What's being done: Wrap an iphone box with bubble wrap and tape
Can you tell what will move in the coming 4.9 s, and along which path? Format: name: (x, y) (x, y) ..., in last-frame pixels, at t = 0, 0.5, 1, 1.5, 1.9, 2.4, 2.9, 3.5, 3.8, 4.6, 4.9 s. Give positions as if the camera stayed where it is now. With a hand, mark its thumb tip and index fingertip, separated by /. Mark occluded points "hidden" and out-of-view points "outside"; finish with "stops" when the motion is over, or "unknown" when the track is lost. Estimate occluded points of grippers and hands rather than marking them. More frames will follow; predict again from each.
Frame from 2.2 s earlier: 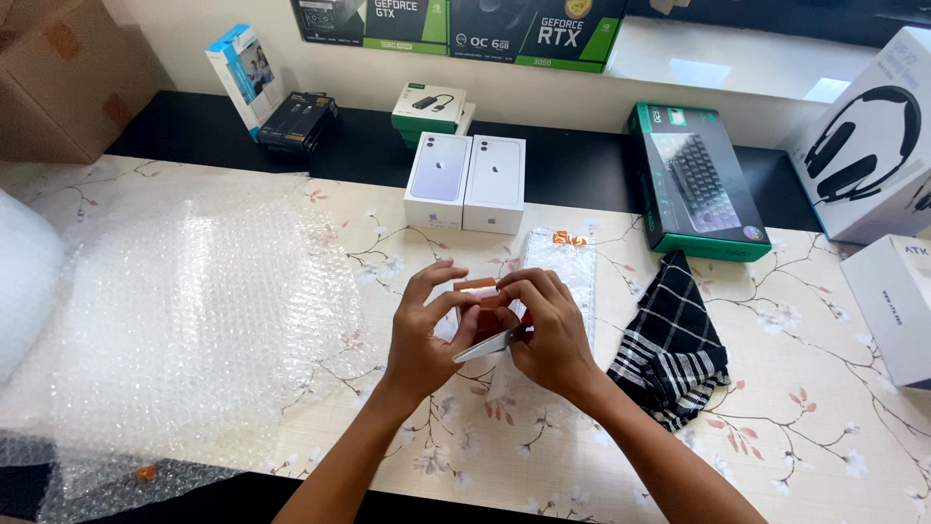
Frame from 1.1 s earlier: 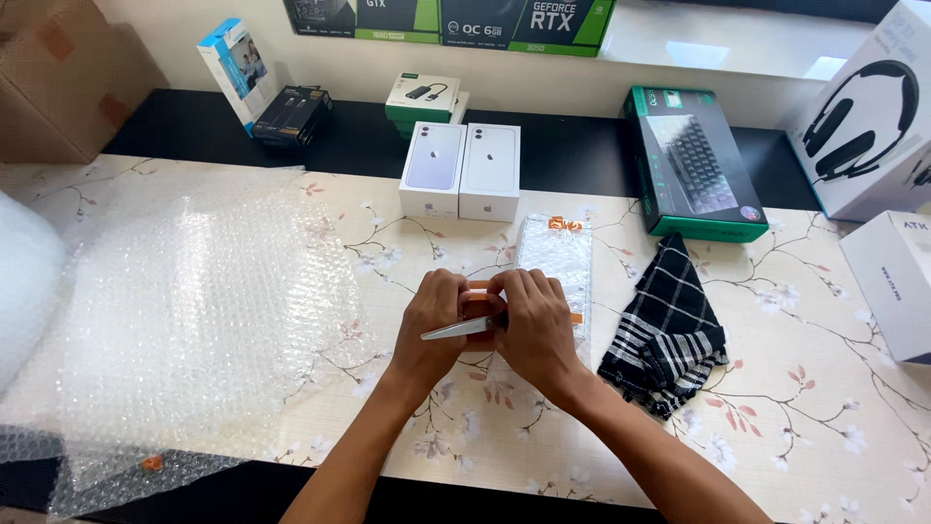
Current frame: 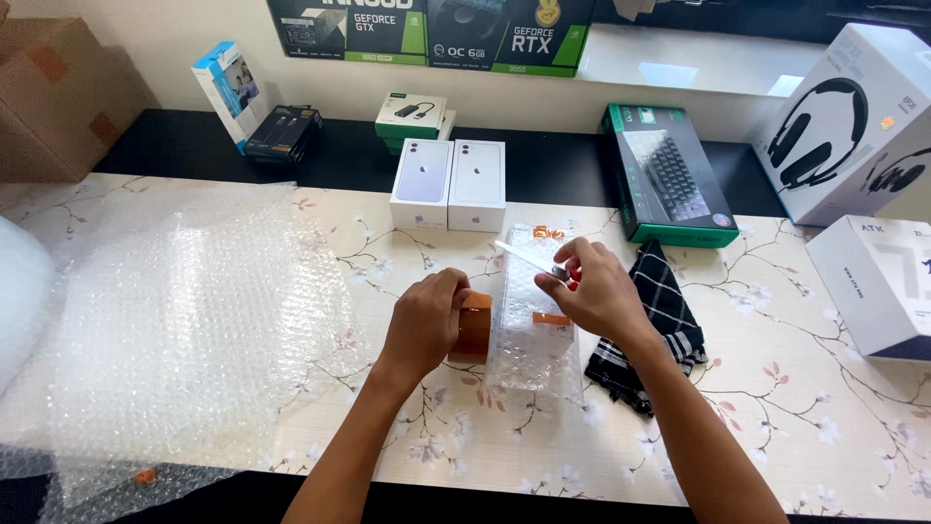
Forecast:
brown packing tape roll: (468, 327) (467, 331) (467, 331) (465, 332) (464, 334) (464, 334) (464, 335) (462, 325) (487, 307) (654, 265) (670, 287)
red-handled scissors: (554, 271) (550, 301) (561, 300) (556, 312) (531, 310) (519, 313) (525, 313) (548, 285) (533, 296) (685, 260) (684, 283)
small strip of brown tape: hidden hidden hidden hidden hidden hidden hidden (436, 255) (413, 230) (610, 224) (651, 250)
left hand: (467, 288)/(464, 291) (465, 320)/(467, 295) (463, 332)/(464, 298) (472, 341)/(461, 302) (472, 342)/(462, 302) (470, 342)/(461, 303) (471, 343)/(463, 301) (478, 348)/(434, 265) (498, 334)/(416, 241) (627, 272)/(593, 232) (597, 258)/(638, 256)
right hand: (537, 279)/(555, 263) (550, 303)/(562, 264) (591, 325)/(590, 301) (602, 344)/(582, 300) (568, 334)/(554, 305) (554, 332)/(540, 306) (560, 331)/(549, 314) (576, 310)/(565, 287) (559, 335)/(549, 271) (653, 288)/(687, 258) (656, 308)/(691, 277)

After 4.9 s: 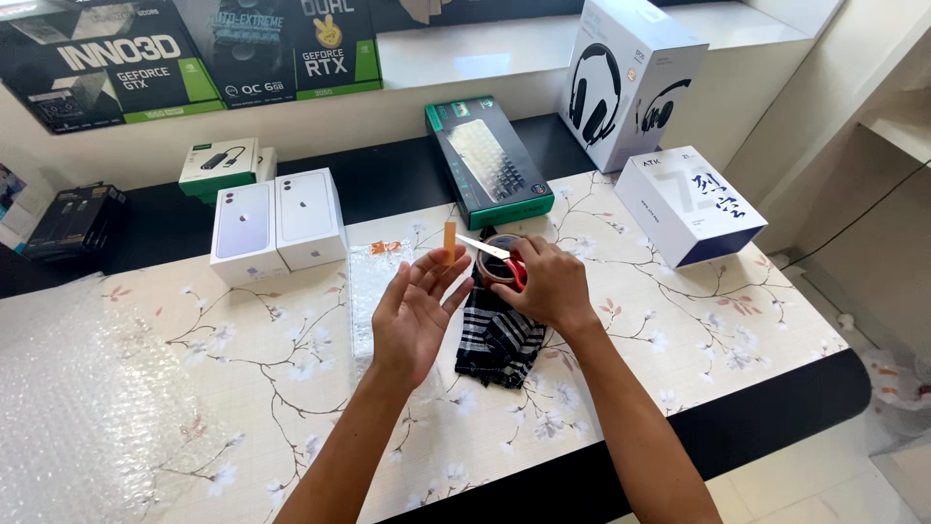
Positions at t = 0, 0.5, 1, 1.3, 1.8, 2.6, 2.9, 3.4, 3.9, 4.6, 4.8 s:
small strip of brown tape: (449, 242) (472, 254) (490, 264) (447, 268) (390, 369) (425, 293) (426, 290) (440, 274) (410, 285) (417, 286) (432, 285)
left hand: (401, 265)/(444, 250) (412, 267)/(465, 261) (430, 268)/(461, 261) (374, 337)/(370, 306) (390, 413)/(381, 361) (345, 395)/(338, 354) (345, 383)/(343, 350) (375, 426)/(371, 368) (391, 384)/(381, 377) (393, 355)/(382, 339) (392, 359)/(382, 338)
right hand: (491, 287)/(512, 250) (471, 288)/(476, 268) (504, 251)/(502, 252) (434, 323)/(450, 272) (409, 394)/(387, 386) (445, 369)/(426, 299) (442, 374)/(427, 294) (425, 359)/(447, 280) (398, 362)/(418, 288) (411, 362)/(425, 283) (413, 361)/(437, 284)

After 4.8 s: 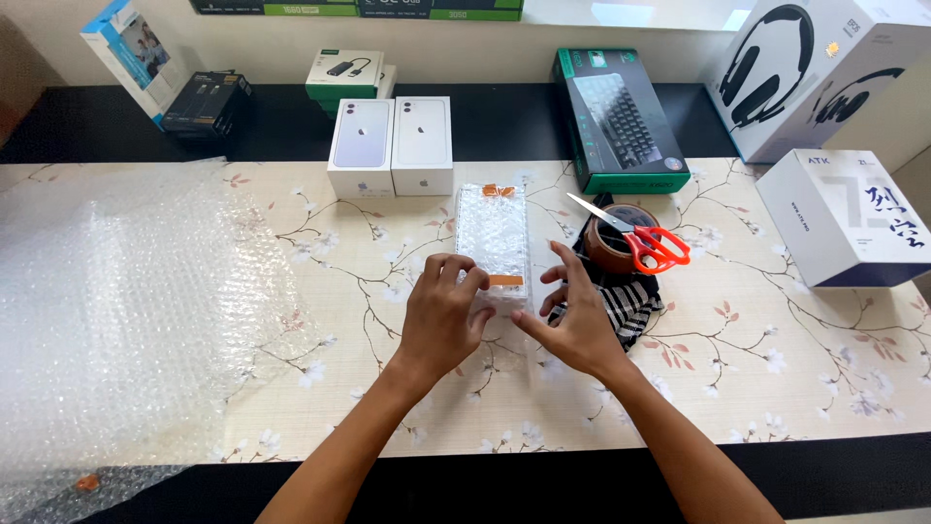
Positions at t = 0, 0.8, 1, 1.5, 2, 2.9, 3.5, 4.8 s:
small strip of brown tape: (550, 243) (545, 255) (540, 256) (519, 254) (511, 254) (507, 261) (507, 258) (501, 267)
left hand: (488, 308)/(484, 285) (476, 318)/(444, 256) (487, 310)/(452, 253) (484, 318)/(452, 259) (435, 316)/(458, 286) (486, 308)/(476, 288) (490, 302)/(471, 303) (490, 347)/(490, 317)
right hand: (515, 315)/(553, 244) (513, 330)/(552, 255) (517, 327)/(551, 256) (506, 321)/(528, 260) (493, 319)/(511, 260) (503, 321)/(510, 267) (492, 319)/(509, 264) (501, 335)/(502, 284)

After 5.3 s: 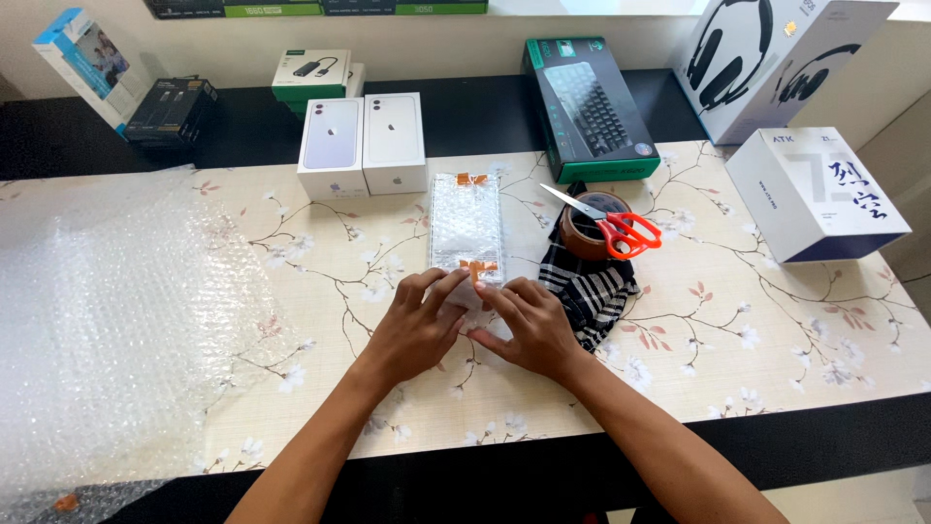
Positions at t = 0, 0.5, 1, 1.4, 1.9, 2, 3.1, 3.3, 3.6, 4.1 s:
small strip of brown tape: (474, 271) (483, 265) (497, 268) (492, 284) (477, 287) (478, 286) (475, 276) stops
left hand: (468, 320)/(462, 311) (473, 314)/(472, 290) (477, 293)/(476, 278) (476, 294)/(477, 279) (471, 293)/(475, 285) (472, 293)/(476, 284) (468, 289)/(475, 283) (467, 289)/(474, 284) (463, 291)/(474, 282) (473, 297)/(469, 267)
right hand: (473, 328)/(471, 286) (481, 309)/(485, 268) (490, 304)/(499, 269) (488, 297)/(488, 289) (472, 303)/(475, 292) (472, 301)/(474, 291) (474, 304)/(475, 298) (474, 299)/(477, 292) (474, 292)/(476, 286) (481, 279)/(477, 276)

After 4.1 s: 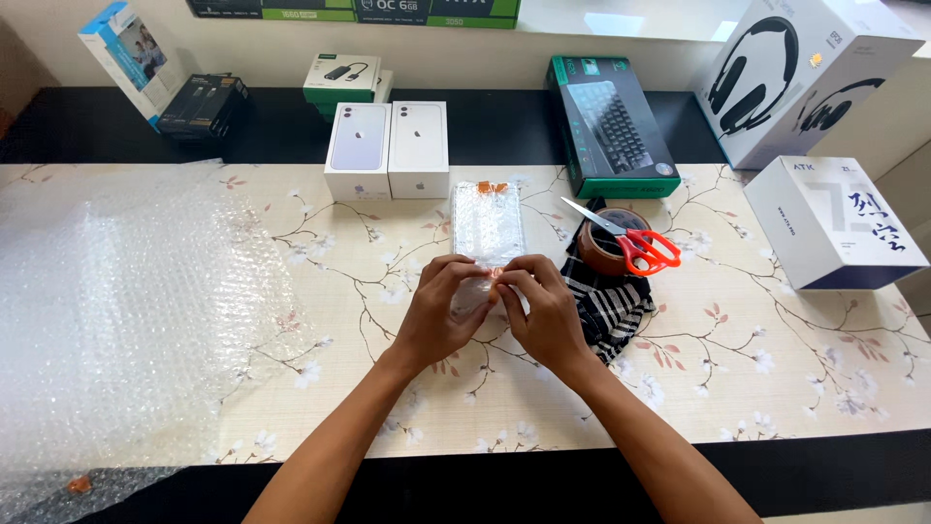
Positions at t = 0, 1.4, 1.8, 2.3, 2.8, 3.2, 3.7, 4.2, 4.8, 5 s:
bubble-wrapped iPhone box: (487, 245) (491, 243) (485, 236) (473, 270) (479, 273) (477, 264) (463, 284) (474, 262) (478, 276) (481, 270)
small strip of brown tape: (495, 282) (495, 303) hidden hidden hidden hidden hidden hidden hidden hidden
left hand: (492, 303)/(491, 273) (468, 294)/(455, 251) (455, 302)/(434, 243) (449, 308)/(436, 250) (428, 285)/(425, 257) (441, 303)/(441, 265) (424, 300)/(390, 232) (441, 290)/(407, 263) (444, 299)/(438, 260) (446, 305)/(437, 252)
right hand: (501, 286)/(498, 282) (525, 281)/(522, 252) (516, 293)/(521, 248) (522, 314)/(507, 257) (522, 306)/(519, 266) (498, 333)/(519, 269) (515, 322)/(505, 272) (524, 300)/(524, 301) (511, 305)/(513, 270) (511, 316)/(523, 269)

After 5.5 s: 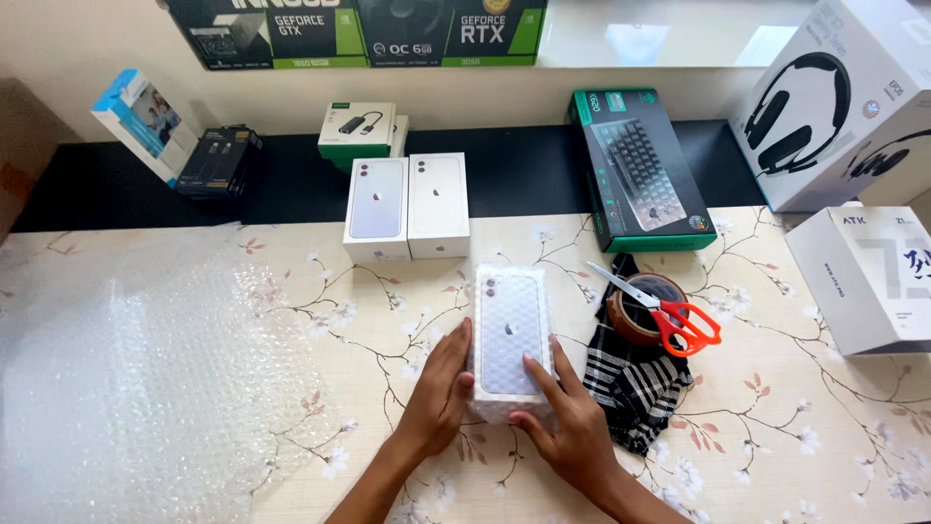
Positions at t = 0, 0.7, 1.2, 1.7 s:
bubble-wrapped iPhone box: (509, 338) (514, 290) (521, 259) (511, 187)
left hand: (470, 374)/(470, 321) (485, 390)/(480, 342) (502, 376)/(486, 324) (497, 385)/(485, 331)
right hand: (510, 417)/(527, 359) (520, 369)/(496, 345) (495, 369)/(504, 317) (489, 290)/(498, 236)

